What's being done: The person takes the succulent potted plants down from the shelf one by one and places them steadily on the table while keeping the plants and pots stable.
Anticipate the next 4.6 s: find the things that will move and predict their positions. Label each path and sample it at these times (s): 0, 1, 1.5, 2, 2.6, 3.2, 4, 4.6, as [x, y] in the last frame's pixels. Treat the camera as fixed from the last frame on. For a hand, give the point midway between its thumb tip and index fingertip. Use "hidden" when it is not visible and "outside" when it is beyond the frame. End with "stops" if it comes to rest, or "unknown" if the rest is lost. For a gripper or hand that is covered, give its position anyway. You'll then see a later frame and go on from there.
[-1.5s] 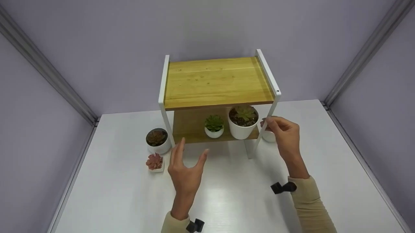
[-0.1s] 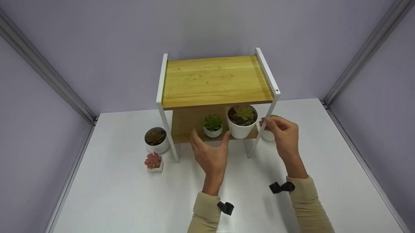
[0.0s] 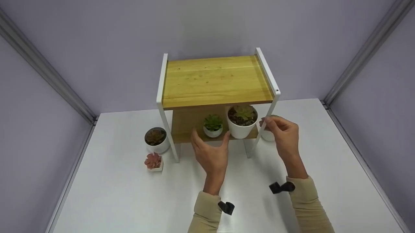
small bright green succulent in round white pot: [213, 126] [213, 126] [213, 126] [211, 125] [210, 126] [208, 131] [202, 138] [194, 142]
left hand: [213, 129] [213, 126] [214, 125] [212, 125] [212, 125] [209, 130] [204, 138] [196, 142]

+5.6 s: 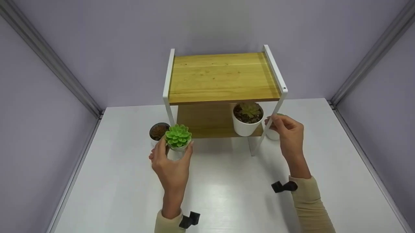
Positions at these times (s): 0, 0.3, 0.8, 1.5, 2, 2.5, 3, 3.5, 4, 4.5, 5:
small bright green succulent in round white pot: [178, 138] [172, 140] [161, 141] [146, 139] [135, 138] [131, 140] [133, 140] [136, 143] stops
left hand: [181, 138] [175, 139] [166, 140] [151, 138] [141, 137] [136, 138] [138, 139] [141, 142] [140, 143] stops

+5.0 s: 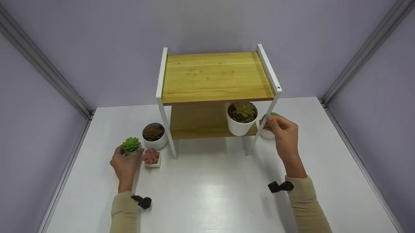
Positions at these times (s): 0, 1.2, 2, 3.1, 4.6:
left hand: [136, 145] [136, 146] [135, 149] [126, 155] [129, 143]

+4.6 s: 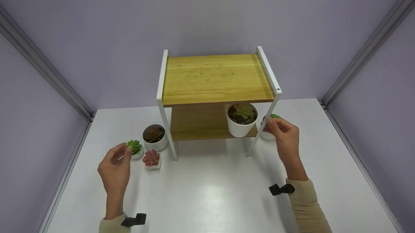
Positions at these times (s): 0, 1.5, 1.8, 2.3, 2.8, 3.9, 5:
left hand: [130, 145] [163, 127] [165, 125] [165, 123] [166, 123] stops
right hand: [265, 119] [266, 120] [268, 121] [267, 125] [259, 130] [243, 134] [238, 126]

